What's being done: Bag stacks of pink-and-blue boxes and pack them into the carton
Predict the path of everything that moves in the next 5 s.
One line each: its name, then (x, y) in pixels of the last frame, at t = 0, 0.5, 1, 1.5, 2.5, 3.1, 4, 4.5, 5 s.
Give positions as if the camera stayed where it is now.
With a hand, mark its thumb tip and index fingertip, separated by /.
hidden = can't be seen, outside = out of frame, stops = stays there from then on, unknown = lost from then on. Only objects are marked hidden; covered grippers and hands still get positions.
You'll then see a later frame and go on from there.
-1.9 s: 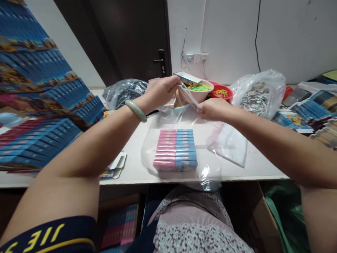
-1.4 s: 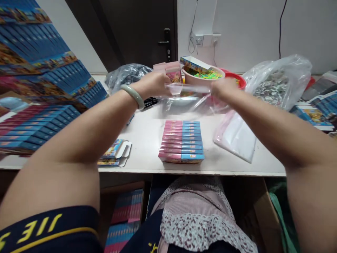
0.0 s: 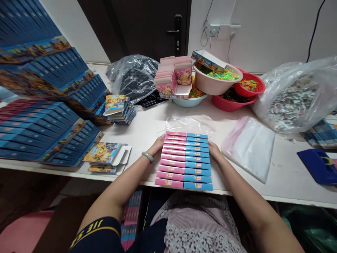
tray of pink-and-blue boxes: (185, 161) (184, 160) (185, 157) (186, 161) (186, 166) (191, 173) (192, 178) stops
clear plastic bag: (189, 126) (186, 131) (186, 133) (185, 168) (186, 177) (189, 178) (190, 210) (181, 217) (185, 212)
left hand: (174, 139)/(172, 138) (168, 151)/(167, 148) (167, 129)/(165, 129) (144, 194)/(148, 194) (154, 190)/(156, 191) (158, 207)/(150, 203) outside/(131, 243) (138, 225)/(144, 214) (139, 228)/(147, 216)
right hand: (202, 143)/(201, 143) (205, 156)/(207, 152) (207, 131)/(206, 131) (223, 204)/(221, 206) (218, 200)/(216, 199) (213, 208)/(223, 193) (259, 248)/(255, 251) (137, 241)/(141, 235) unknown

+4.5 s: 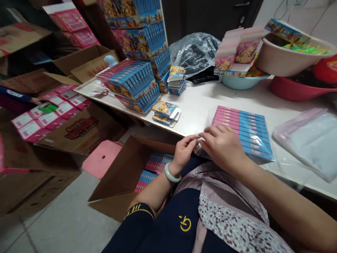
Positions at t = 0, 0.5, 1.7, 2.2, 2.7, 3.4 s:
tray of pink-and-blue boxes: (242, 132) (242, 132) (242, 132) (242, 132) (242, 132) (243, 121)
clear plastic bag: (240, 139) (240, 143) (240, 143) (241, 150) (235, 147) (243, 129)
left hand: (198, 140)/(200, 139) (199, 142)/(202, 141) (193, 148)/(194, 147) (184, 165)/(184, 164) (198, 162)/(196, 162) (204, 134)/(200, 135)

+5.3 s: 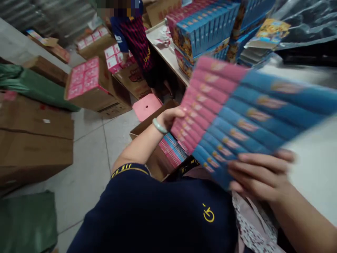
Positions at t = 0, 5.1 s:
tray of pink-and-blue boxes: (203, 25) outside
tray of pink-and-blue boxes: (203, 60) outside
left hand: (172, 116)/(179, 111) outside
right hand: (219, 173)/(211, 169) outside

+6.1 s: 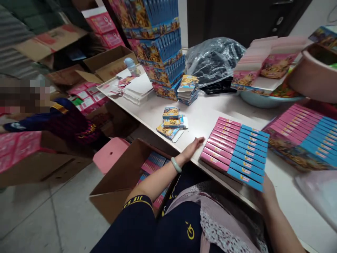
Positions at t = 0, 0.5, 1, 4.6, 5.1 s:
tray of pink-and-blue boxes: (235, 152) (238, 146) (238, 146) (226, 148) (221, 154)
clear plastic bag: hidden hidden outside (234, 114) (242, 120)
small pile of flat blue-and-yellow boxes: (172, 123) (158, 107) hidden (150, 105) (150, 105)
left hand: (198, 138)/(206, 137) (169, 112)/(170, 111) (208, 122)/(219, 112) (218, 111)/(216, 115) unknown
right hand: (254, 170)/(248, 165) (298, 194)/(289, 189) outside (261, 135)/(256, 138) (257, 142)/(256, 142)

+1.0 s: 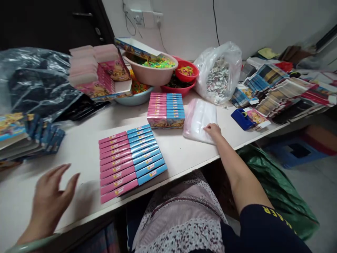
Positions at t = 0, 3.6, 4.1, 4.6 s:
tray of pink-and-blue boxes: (131, 162) (147, 159) (144, 170) (140, 167)
clear plastic bag: (201, 120) (123, 132) (131, 134) (126, 136)
left hand: (81, 174)/(76, 159) (105, 140)/(108, 145) unknown
right hand: (205, 128)/(207, 128) (152, 133)/(154, 136) (152, 141)/(155, 140) (163, 152)/(164, 149)

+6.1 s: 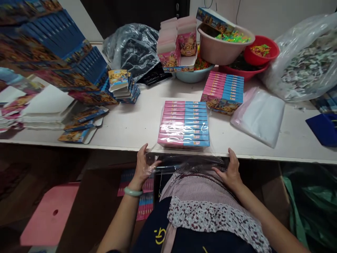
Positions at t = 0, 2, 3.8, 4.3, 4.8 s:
tray of pink-and-blue boxes: (184, 124) (193, 136) stops
clear plastic bag: (184, 138) (181, 166) (195, 151) (193, 156) (194, 148)
left hand: (161, 162)/(147, 146) (141, 175)/(144, 173) (149, 179)/(148, 176) (133, 201)/(148, 190) (165, 174)/(161, 174)

